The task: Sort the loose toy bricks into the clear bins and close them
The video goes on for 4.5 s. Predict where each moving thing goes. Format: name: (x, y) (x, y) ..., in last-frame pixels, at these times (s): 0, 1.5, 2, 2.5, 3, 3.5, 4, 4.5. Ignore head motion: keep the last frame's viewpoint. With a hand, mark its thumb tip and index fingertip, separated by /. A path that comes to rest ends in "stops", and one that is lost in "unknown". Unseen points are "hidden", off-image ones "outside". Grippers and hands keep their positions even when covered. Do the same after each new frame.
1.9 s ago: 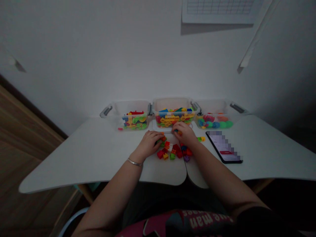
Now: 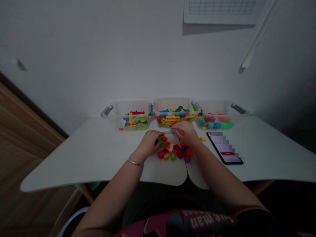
orange brick: hidden (170, 131) (166, 134) (177, 121) (185, 111) hidden hidden hidden
left hand: (161, 142)/(165, 135) (158, 137)/(160, 134) (163, 138)/(164, 132) (160, 138)/(162, 135) (160, 139)/(163, 135) (160, 139)/(163, 136) (158, 138)/(160, 128) (159, 137)/(160, 134)
right hand: (174, 130)/(171, 129) (170, 133)/(168, 130) (165, 137)/(163, 133) (176, 124)/(176, 119) (186, 114)/(184, 109) (182, 118)/(184, 109) (178, 123)/(178, 114) (164, 137)/(163, 135)

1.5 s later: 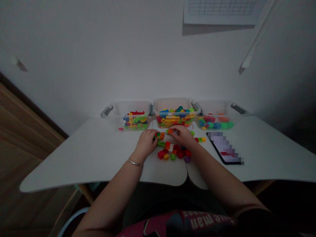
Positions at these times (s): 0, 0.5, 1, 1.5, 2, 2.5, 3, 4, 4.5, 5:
orange brick: (170, 132) (166, 134) (178, 121) (185, 111) hidden hidden hidden hidden hidden hidden
lime green brick: (157, 135) (160, 136) (160, 136) (160, 137) (160, 138) (160, 135) (159, 135) (170, 128) (193, 110) hidden
right hand: (170, 133)/(168, 130) (165, 137)/(163, 133) (176, 124)/(176, 119) (186, 114)/(184, 109) (182, 118)/(184, 110) (178, 123)/(178, 114) (164, 137)/(163, 135) (171, 130)/(171, 128) (195, 115)/(191, 113) (187, 118)/(186, 108)

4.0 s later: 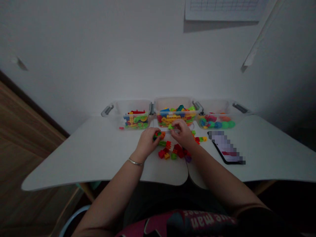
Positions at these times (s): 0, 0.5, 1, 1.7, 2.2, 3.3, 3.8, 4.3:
lime green brick: (170, 127) (194, 109) hidden hidden hidden hidden hidden hidden
white brick: (172, 147) (172, 147) (172, 147) (172, 147) (172, 147) (175, 135) (170, 136) (168, 137)
red-orange brick: (168, 144) (168, 144) (168, 144) (168, 144) (168, 144) (170, 137) (167, 139) hidden
left hand: (160, 136)/(160, 133) (159, 138)/(161, 135) (160, 140)/(163, 137) (161, 140)/(165, 135) (159, 140)/(162, 134) (163, 139)/(166, 134) (166, 142)/(169, 136) (165, 141)/(166, 137)
right hand: (172, 130)/(172, 128) (196, 114)/(192, 112) (188, 117)/(187, 107) (182, 120)/(186, 105) (173, 135)/(170, 134) (171, 137)/(171, 133) (168, 140)/(167, 133) (168, 141)/(167, 135)

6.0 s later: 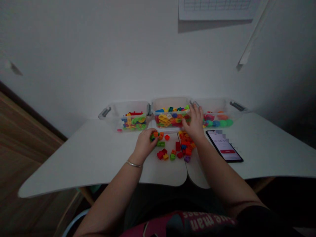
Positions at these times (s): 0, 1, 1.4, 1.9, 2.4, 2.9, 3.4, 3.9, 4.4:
red-orange brick: (167, 138) (167, 138) (167, 138) (167, 138) (167, 138) (167, 138) (170, 137) (173, 136) (176, 136)
orange brick: (156, 134) (162, 137) (170, 131) (193, 113) (184, 111) hidden hidden hidden hidden
left hand: (157, 138)/(157, 132) (162, 140)/(163, 135) (159, 137)/(161, 133) (158, 139)/(158, 132) (159, 141)/(159, 135) (161, 144)/(159, 134) (160, 142)/(160, 135) stops
right hand: (184, 119)/(187, 107) (165, 137)/(164, 135) (170, 132)/(169, 128) (194, 115)/(192, 111) (183, 113)/(181, 109) (181, 120)/(181, 108) (166, 139)/(162, 137) (169, 138)/(165, 136) (174, 137)/(169, 135)

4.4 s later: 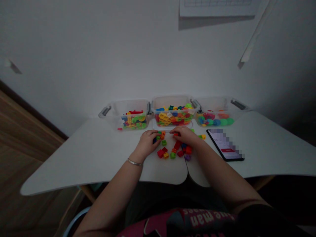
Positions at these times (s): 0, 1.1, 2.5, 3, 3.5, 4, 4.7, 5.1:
red-orange brick: (176, 134) (184, 107) hidden hidden hidden hidden hidden hidden
orange brick: (162, 137) (162, 137) hidden hidden (167, 132) (187, 109) hidden hidden
small orange brick: (163, 133) (163, 133) hidden hidden (171, 131) (169, 133) stops
right hand: (174, 136)/(169, 133) (182, 113)/(179, 107) (166, 138)/(161, 134) (166, 138)/(163, 136) (168, 134)/(166, 131) (189, 112)/(187, 108) (182, 117)/(181, 108) (172, 124)/(168, 117)

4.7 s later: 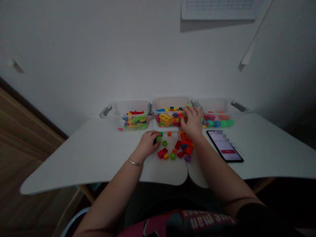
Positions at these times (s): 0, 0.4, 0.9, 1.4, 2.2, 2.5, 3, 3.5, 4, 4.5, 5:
small orange brick: (169, 134) (169, 134) hidden hidden (173, 132) (181, 116) (186, 109) hidden hidden hidden hidden
green brick: (165, 144) (165, 144) (165, 144) (165, 144) (165, 144) (165, 144) (165, 144) (165, 144) (165, 144) (165, 143) (170, 138)
right hand: (182, 118)/(182, 109) (173, 125)/(169, 118) (168, 137)/(163, 134) (171, 137)/(167, 136) (173, 132)/(167, 130) (188, 119)/(181, 116) (183, 118)/(180, 110) (179, 119)/(177, 110) (167, 134)/(163, 131) (165, 141)/(162, 138) (171, 138)/(167, 137)

